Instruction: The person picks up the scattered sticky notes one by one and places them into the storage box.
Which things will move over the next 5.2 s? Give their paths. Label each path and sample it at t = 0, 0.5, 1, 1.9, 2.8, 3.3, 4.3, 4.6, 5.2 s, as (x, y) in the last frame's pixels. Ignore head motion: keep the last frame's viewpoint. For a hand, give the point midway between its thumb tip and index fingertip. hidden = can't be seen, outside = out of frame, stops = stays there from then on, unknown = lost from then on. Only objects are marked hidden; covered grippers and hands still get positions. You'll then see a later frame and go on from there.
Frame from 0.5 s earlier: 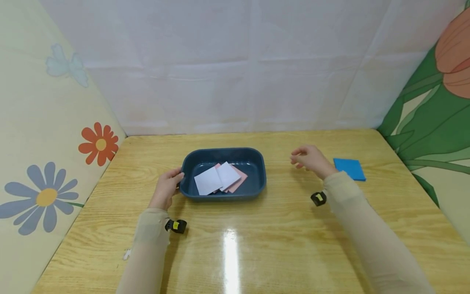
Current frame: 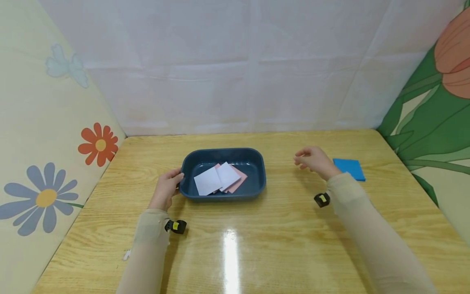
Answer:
right hand: (298, 156) (300, 158) (304, 159) (312, 161) (320, 162) (326, 162) (342, 160) (350, 159) (355, 164)

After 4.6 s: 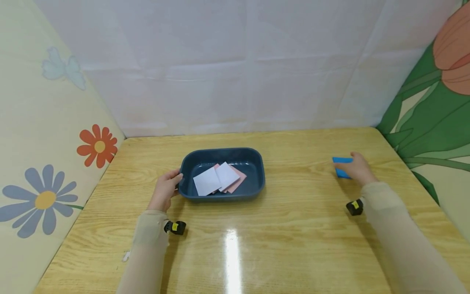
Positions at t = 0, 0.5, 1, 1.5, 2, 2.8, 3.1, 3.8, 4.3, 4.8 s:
blue sticky note pad: (347, 167) (347, 167) (347, 168) (347, 168) (345, 168) hidden hidden (339, 163) (332, 167) (327, 166)
right hand: (350, 158) (354, 162) (357, 165) (352, 168) (352, 169) unknown

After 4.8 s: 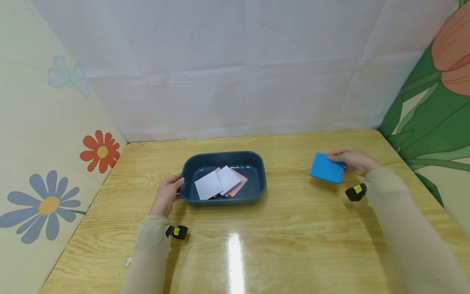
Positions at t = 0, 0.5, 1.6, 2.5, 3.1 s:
blue sticky note pad: (328, 168) (320, 165) (302, 162) (285, 155) hidden
right hand: (333, 156) (323, 154) (304, 150) (288, 145) unknown

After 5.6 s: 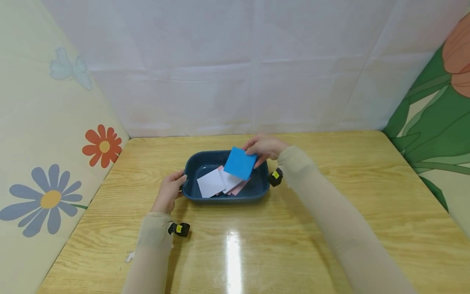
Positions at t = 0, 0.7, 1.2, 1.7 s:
blue sticky note pad: (240, 163) (240, 170) (242, 172) (244, 176)

